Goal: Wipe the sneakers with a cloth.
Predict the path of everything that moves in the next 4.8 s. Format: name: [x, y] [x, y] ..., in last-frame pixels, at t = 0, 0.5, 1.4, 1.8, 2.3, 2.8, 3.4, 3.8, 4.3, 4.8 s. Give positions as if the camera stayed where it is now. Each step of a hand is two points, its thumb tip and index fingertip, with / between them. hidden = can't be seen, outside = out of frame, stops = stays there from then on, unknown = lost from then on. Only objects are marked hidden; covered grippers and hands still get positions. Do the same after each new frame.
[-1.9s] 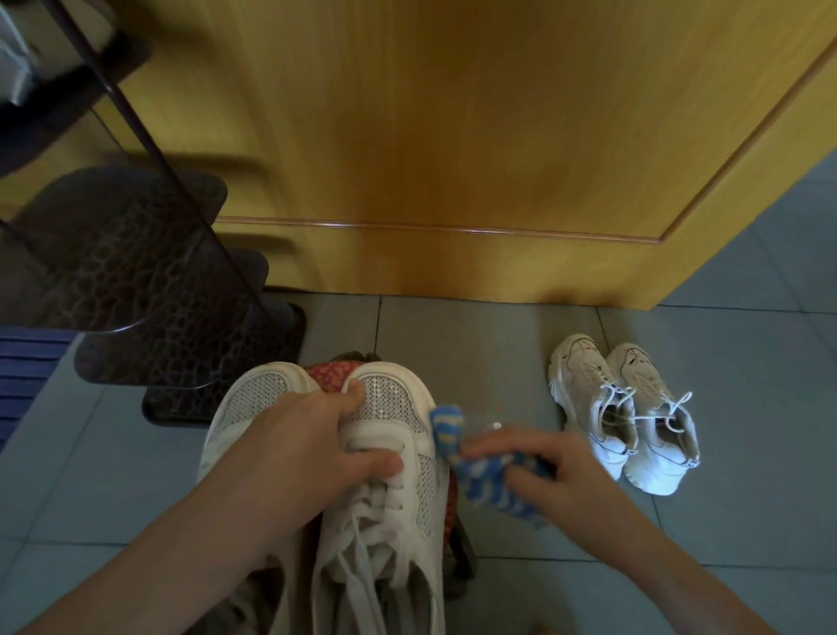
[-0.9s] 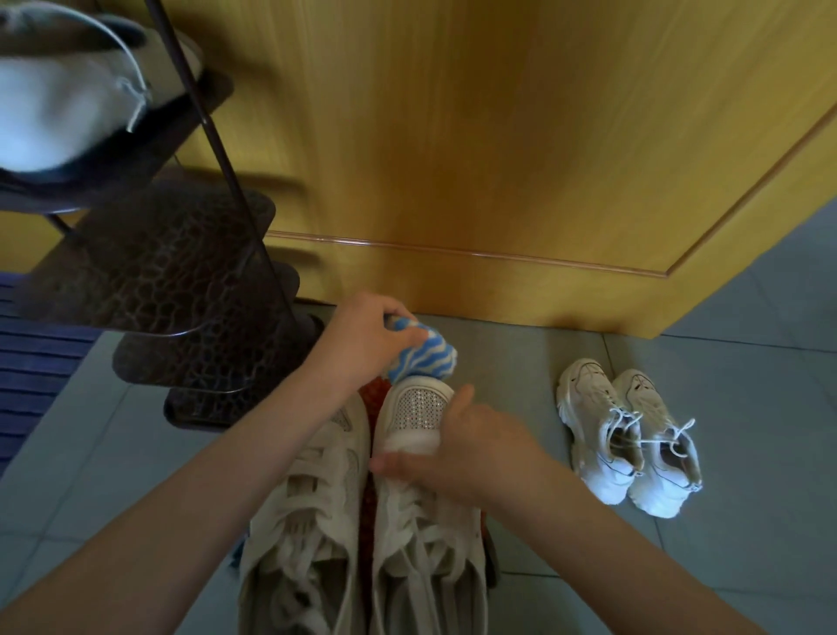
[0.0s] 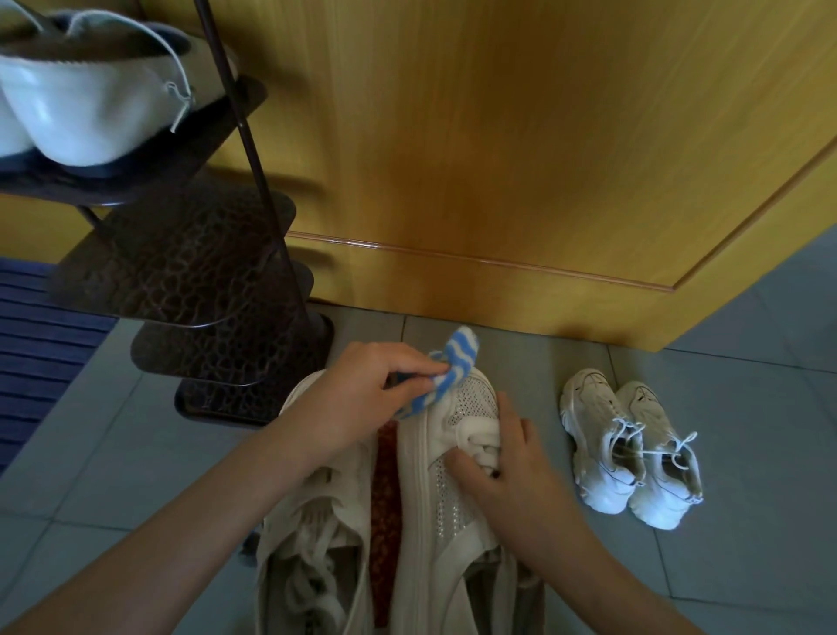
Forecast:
blue and white wavy-striped cloth: [442, 373] [415, 458] [420, 416] [421, 359] [436, 368] [456, 365] [419, 374] [427, 403] [418, 460] [423, 461]
left hand: [435, 378]/[453, 360] [425, 441]/[442, 419] [427, 449]/[444, 419] [425, 331]/[439, 307] [448, 365]/[470, 357] [439, 352]/[474, 361] [424, 365]/[442, 347] [425, 400]/[430, 374] [422, 458]/[430, 424] [427, 455]/[441, 424]
right hand: [445, 445]/[496, 377] [446, 446]/[498, 381] [442, 439]/[495, 378] [446, 443]/[493, 382] [433, 446]/[484, 380] [424, 445]/[476, 377] [440, 441]/[481, 383] [456, 430]/[489, 384] [462, 426]/[487, 386] [446, 405]/[484, 394]

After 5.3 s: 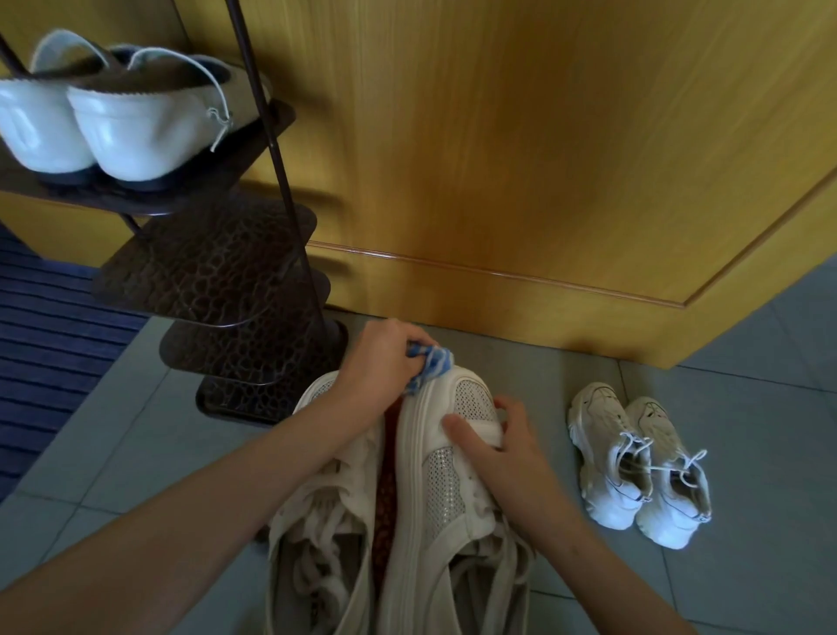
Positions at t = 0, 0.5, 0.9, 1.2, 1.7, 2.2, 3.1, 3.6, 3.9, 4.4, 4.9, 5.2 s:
blue and white wavy-striped cloth: [430, 364] [452, 337] [475, 346] [450, 351] [480, 405] [494, 424] [478, 442] [516, 463] [497, 527] outside outside outside
white mesh sneaker, right foot: [454, 508] [437, 505] [438, 501] [438, 501] [434, 507] [435, 519] [430, 525] [428, 527] [429, 522] [436, 525] stops
left hand: [420, 354]/[436, 341] [450, 330]/[445, 318] [466, 321]/[443, 302] [473, 401]/[442, 379] [432, 405]/[411, 403] [479, 444]/[448, 379] [482, 470]/[432, 382] [495, 491]/[426, 380] [468, 492]/[419, 382] [469, 490]/[435, 393] [476, 485]/[448, 435] [480, 488]/[434, 422]
right hand: [446, 415]/[479, 394] [443, 406]/[481, 396] [442, 352]/[447, 318] [452, 347]/[450, 331] [487, 414]/[470, 381] [503, 434]/[494, 401] [490, 465]/[478, 429] [530, 451]/[533, 401] [491, 532]/[474, 479] outside outside outside

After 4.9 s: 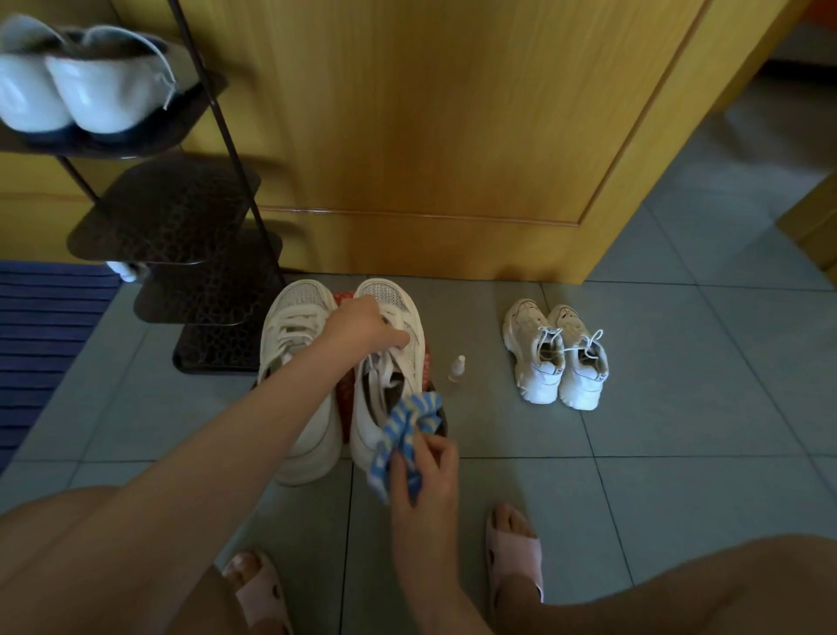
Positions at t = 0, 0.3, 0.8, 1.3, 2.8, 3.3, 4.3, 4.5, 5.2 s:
blue and white wavy-striped cloth: [403, 439] [380, 497] [421, 371] [310, 379] [384, 402] [377, 374] [411, 474] [385, 471] [252, 336]
white mesh sneaker, right foot: [387, 371] [388, 376] [378, 398] [378, 382] [406, 374] [406, 376] [387, 371] [392, 370] [384, 372]
left hand: [408, 335]/[386, 310] [411, 335]/[375, 305] [416, 343]/[409, 313] [312, 361]/[301, 360] [396, 426]/[389, 380] [380, 399]/[382, 355] [429, 526]/[423, 469] [402, 494]/[395, 455] [244, 323]/[238, 295]
right hand: [394, 452]/[398, 425] [386, 504]/[390, 462] [442, 373]/[439, 342] [353, 445]/[363, 414] [433, 416]/[429, 410] [428, 410]/[425, 403] [408, 401]/[404, 407] [413, 399]/[411, 396] [332, 308]/[307, 298]

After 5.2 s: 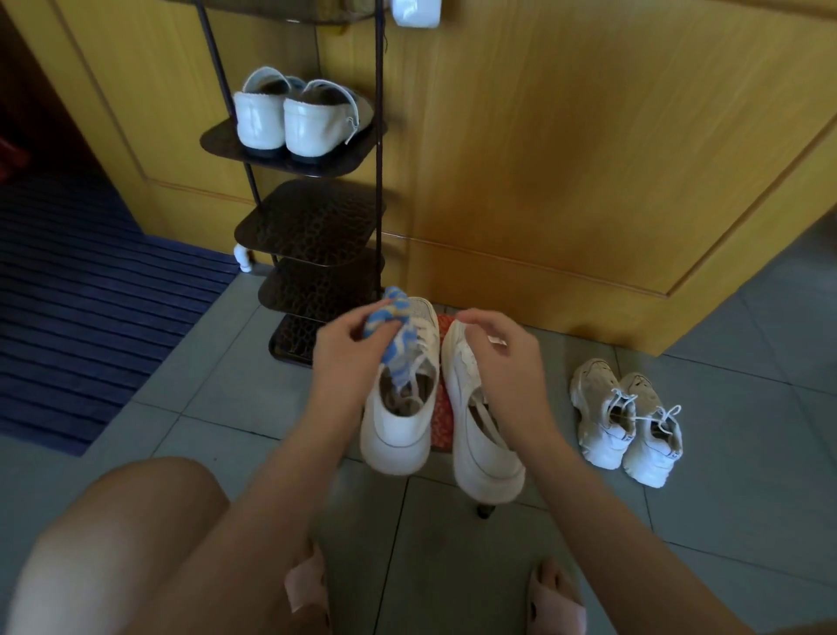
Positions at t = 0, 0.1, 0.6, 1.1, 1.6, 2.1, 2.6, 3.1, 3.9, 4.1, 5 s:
blue and white wavy-striped cloth: [396, 334] [361, 303] [341, 313] [357, 326] [354, 317] [360, 239] [395, 293] [388, 305] [389, 265] [394, 259] [405, 246]
white mesh sneaker, left foot: [402, 389] [402, 389] [398, 382] [399, 382] [392, 371] [390, 324] [405, 325] stops
left hand: [395, 321]/[392, 299] [364, 294]/[361, 273] [339, 303]/[344, 288] [355, 321]/[356, 304] [355, 310]/[355, 292] [363, 249]/[369, 220] [380, 313]/[395, 293] [377, 324]/[386, 299] [390, 271]/[407, 252] [394, 266]/[406, 247] [397, 256]/[408, 241]
right hand: [471, 324]/[453, 311] [436, 302]/[429, 290] [356, 343]/[438, 300] [387, 351]/[432, 316] [393, 343]/[418, 313] [393, 318]/[417, 282] [418, 312]/[431, 288] [411, 313]/[424, 292] [412, 323]/[429, 302] stops

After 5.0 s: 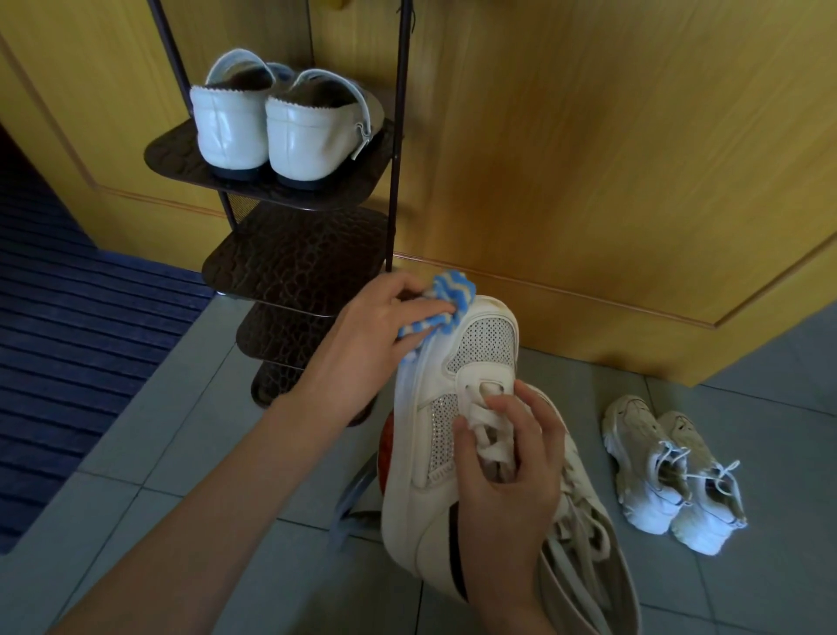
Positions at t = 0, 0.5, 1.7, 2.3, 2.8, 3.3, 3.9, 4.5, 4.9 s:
blue and white wavy-striped cloth: [441, 309] [418, 326] [382, 394] [392, 373] [384, 387] [391, 376] [385, 381] [381, 396] [396, 365]
white mesh sneaker, left foot: [449, 439] [444, 439] [425, 478] stops
left hand: [431, 325]/[445, 302] [443, 303]/[429, 297] [401, 374]/[390, 378] [416, 357]/[406, 359] [405, 371]/[398, 370] [413, 362]/[398, 363] [408, 366]/[401, 364] [399, 380]/[395, 376] [426, 351]/[412, 349]
right hand: [460, 423]/[482, 400] [453, 426]/[474, 402] [430, 431]/[439, 401] [397, 407]/[457, 357] [399, 392]/[461, 364] [406, 401]/[461, 360] stops

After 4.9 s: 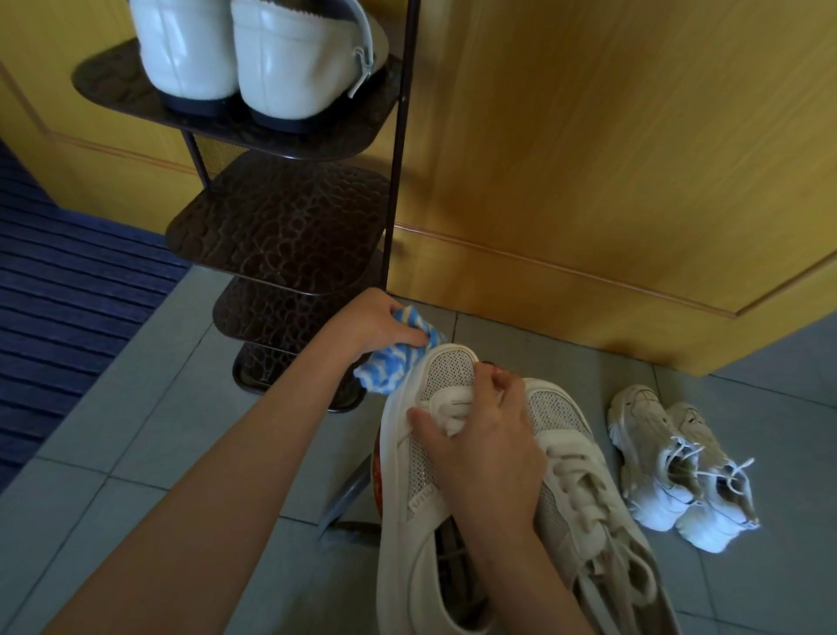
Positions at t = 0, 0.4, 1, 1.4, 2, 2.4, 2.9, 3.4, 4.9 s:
blue and white wavy-striped cloth: [396, 354] [384, 361] [508, 279] [505, 314] [444, 316] [477, 342] [493, 390] [443, 327] [504, 358]
white mesh sneaker, left foot: [432, 487] [432, 487] [445, 480] [457, 468] [463, 466] [460, 461] [441, 468] [451, 463] [476, 467]
left hand: [431, 339]/[414, 336] [407, 339]/[399, 339] [460, 283]/[434, 291] [535, 441]/[414, 355] [480, 445]/[430, 361] [474, 443]/[429, 367] [438, 436]/[428, 378] [458, 441]/[424, 378] [480, 459]/[446, 374]
right hand: [413, 401]/[475, 349] [410, 395]/[475, 347] [498, 274]/[492, 239] [498, 305]/[487, 279] [440, 304]/[416, 306] [479, 332]/[458, 345] [496, 416]/[465, 381] [438, 326]/[414, 321] [493, 360]/[469, 346]

